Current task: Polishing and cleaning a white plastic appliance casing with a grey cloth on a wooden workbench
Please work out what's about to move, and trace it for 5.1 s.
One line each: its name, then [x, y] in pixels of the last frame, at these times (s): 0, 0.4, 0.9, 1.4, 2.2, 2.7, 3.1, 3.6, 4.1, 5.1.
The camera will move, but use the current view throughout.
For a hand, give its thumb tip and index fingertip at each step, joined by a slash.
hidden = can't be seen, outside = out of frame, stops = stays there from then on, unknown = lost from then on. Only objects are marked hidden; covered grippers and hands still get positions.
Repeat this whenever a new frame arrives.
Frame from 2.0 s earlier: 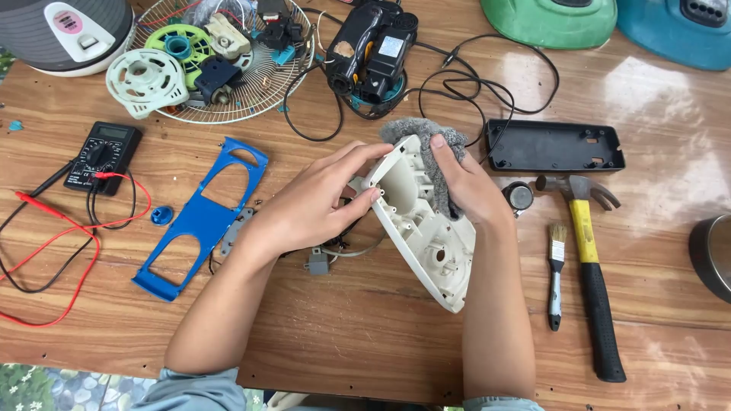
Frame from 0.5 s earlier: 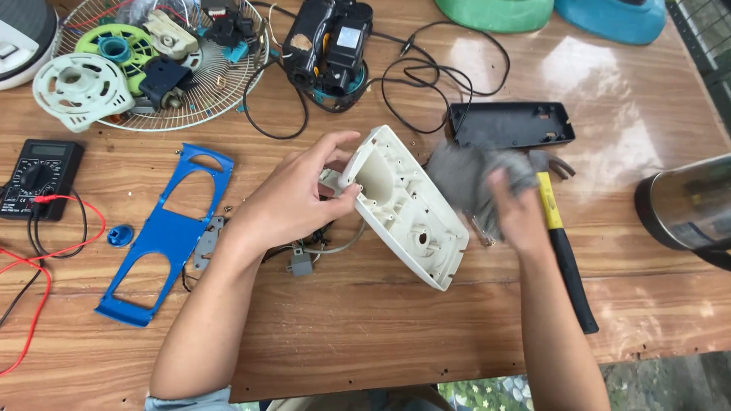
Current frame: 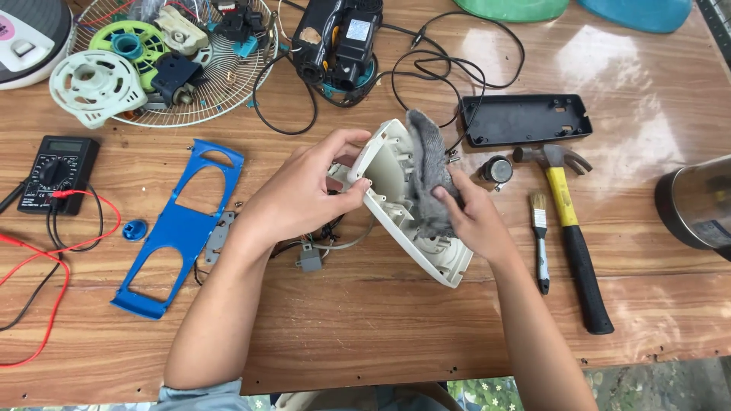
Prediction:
white plastic appliance casing: [409, 205] [406, 208] [412, 207] [410, 204] [419, 206] [416, 109] [388, 84] [383, 144] [358, 141] [414, 126]
grey cloth: [429, 174] [428, 178] [447, 193] [440, 183] [609, 204] [626, 249] [545, 220] [492, 106] [436, 138] [397, 183]
left hand: [362, 188]/[369, 138] [365, 189]/[370, 141] [363, 189]/[371, 141] [365, 188]/[370, 141] [380, 154]/[370, 158] [295, 97]/[309, 110] [328, 101]/[320, 100] [375, 174]/[361, 141] [358, 141]/[347, 119] [363, 189]/[356, 158]
right hand: [432, 191]/[426, 176] [440, 183]/[445, 204] [460, 195]/[448, 154] [438, 194]/[436, 177] [662, 250]/[661, 168] [651, 270]/[653, 226] [577, 228]/[581, 213] [518, 105]/[594, 106] [461, 119]/[491, 79] [454, 136]/[470, 87]

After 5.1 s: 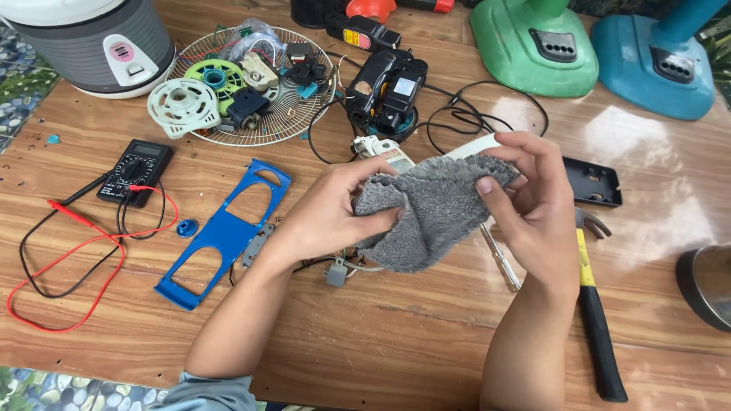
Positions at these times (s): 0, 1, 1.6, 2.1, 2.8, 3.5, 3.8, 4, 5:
grey cloth: [432, 210] [439, 328] [474, 335] [521, 306] [400, 360] [393, 342] [393, 352] [395, 351] [400, 355]
left hand: [403, 212]/[400, 186] [461, 301]/[458, 301] [455, 300]/[450, 293] [486, 253]/[490, 235] [314, 362]/[330, 345] [312, 352]/[318, 345] [310, 345]/[319, 344] [309, 350]/[315, 344] outside/[320, 410]
right hand: [484, 178]/[501, 141] [462, 332]/[477, 316] [521, 317]/[510, 326] [581, 253]/[590, 244] [457, 365]/[449, 349] [470, 365]/[463, 364] [481, 357]/[472, 354] [483, 363]/[486, 367] [492, 400]/[493, 403]

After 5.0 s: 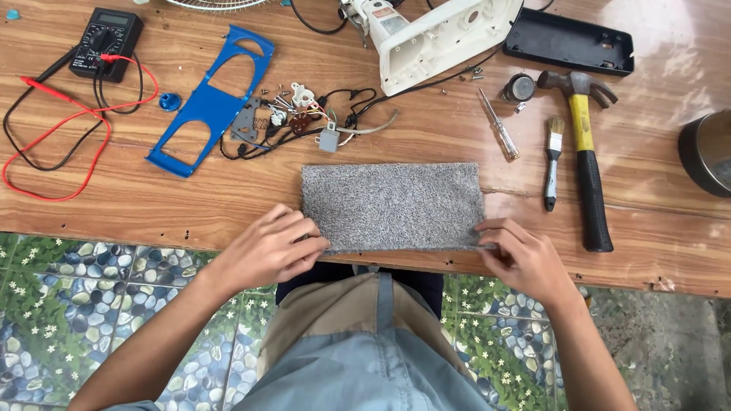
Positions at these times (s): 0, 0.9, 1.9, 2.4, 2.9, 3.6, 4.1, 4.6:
grey cloth: [393, 207] [395, 209] [395, 209] [395, 209] [392, 206] [345, 181] [408, 104] [430, 160]
left hand: [321, 253]/[318, 251] [380, 223]/[384, 184] [350, 194]/[337, 170] [319, 191]/[315, 181] [316, 182]/[322, 160] [299, 176]/[273, 104] [386, 46]/[391, 19] [399, 206]/[415, 212]
right hand: [480, 245]/[481, 245] [406, 218]/[406, 173] unknown

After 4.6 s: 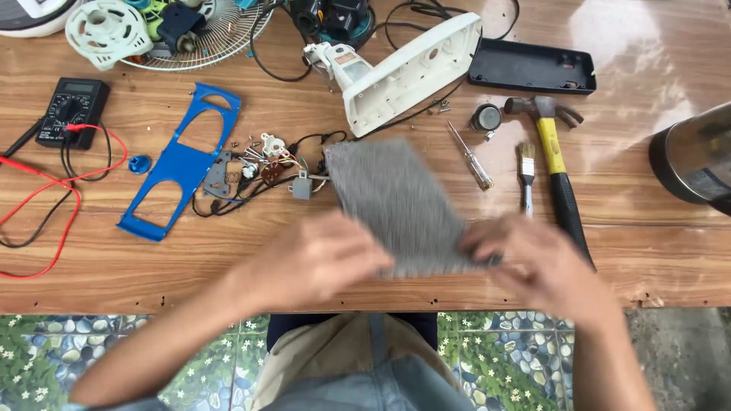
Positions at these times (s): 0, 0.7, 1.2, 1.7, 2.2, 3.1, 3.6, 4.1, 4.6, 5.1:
white plastic appliance casing: [402, 75] [402, 75] [402, 75] [402, 75] [402, 75] [400, 62] [382, 85] [377, 74] [384, 36] [338, 22]
grey cloth: [397, 208] [391, 216] [387, 209] [387, 209] [414, 211] [531, 20] [428, 10] [410, 21] [465, 0] [514, 8]
left hand: [371, 258]/[386, 264] [355, 209]/[360, 203] [366, 210]/[379, 194] [396, 253]/[388, 229] [409, 241]/[416, 227] [345, 38]/[335, 91] [368, 71]/[308, 44] [364, 71]/[309, 49] [384, 73]/outside [335, 58]/outside
right hand: [481, 265]/[475, 262] [425, 195]/[422, 184] [412, 187]/[423, 160] [475, 209]/[457, 186] [443, 236]/[420, 203] [585, 30]/outside [429, 9]/[448, 8] [401, 31]/[406, 21] outside [530, 0]/outside

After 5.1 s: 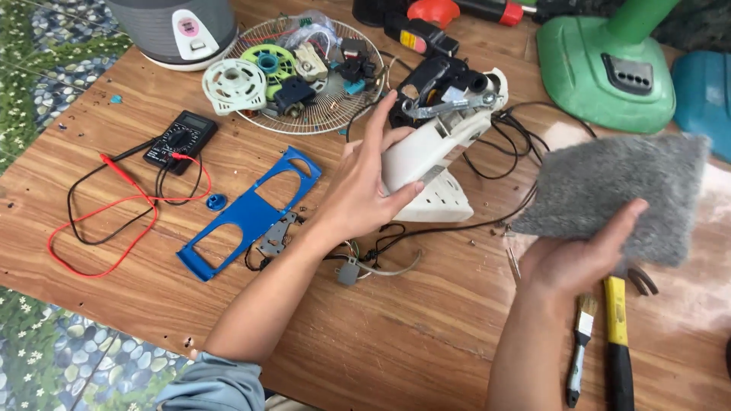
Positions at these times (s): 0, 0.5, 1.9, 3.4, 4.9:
white plastic appliance casing: [436, 158] [456, 160] [464, 183] [444, 170] [450, 191]
grey cloth: [614, 196] [481, 180] [639, 203] [465, 169] [494, 169]
left hand: [424, 187]/[391, 96] [437, 207]/[419, 115] [439, 220]/[435, 127] [425, 199]/[422, 166] [416, 226]/[423, 152]
right hand: [638, 207]/[627, 176] [490, 185]/[480, 180] [691, 234]/[687, 186] [430, 194]/[457, 148] [436, 231]/[437, 157]

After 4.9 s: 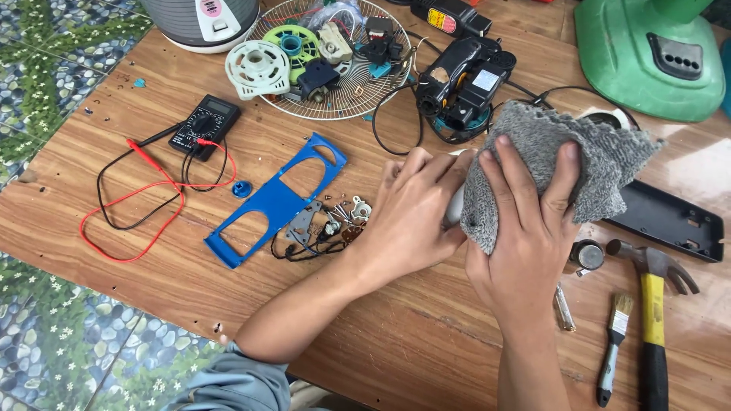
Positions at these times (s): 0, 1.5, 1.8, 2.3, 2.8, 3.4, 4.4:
white plastic appliance casing: [491, 188] [495, 189] [500, 163] [530, 180] [555, 225] [540, 250] [544, 248]
grey cloth: [551, 169] [555, 168] [630, 199] [580, 178] [582, 177] [554, 168] [559, 168]
left hand: [456, 226]/[468, 148] [469, 224]/[477, 150] [483, 208]/[468, 142] [501, 226]/[495, 162] [538, 262]/[511, 205] [537, 263]/[543, 241] [527, 261]/[533, 242]
right hand: [481, 233]/[487, 154] [480, 233]/[492, 159] [708, 249]/[692, 183] [598, 179]/[580, 158] [632, 207]/[612, 187] [539, 215]/[527, 204] [600, 216]/[569, 207]

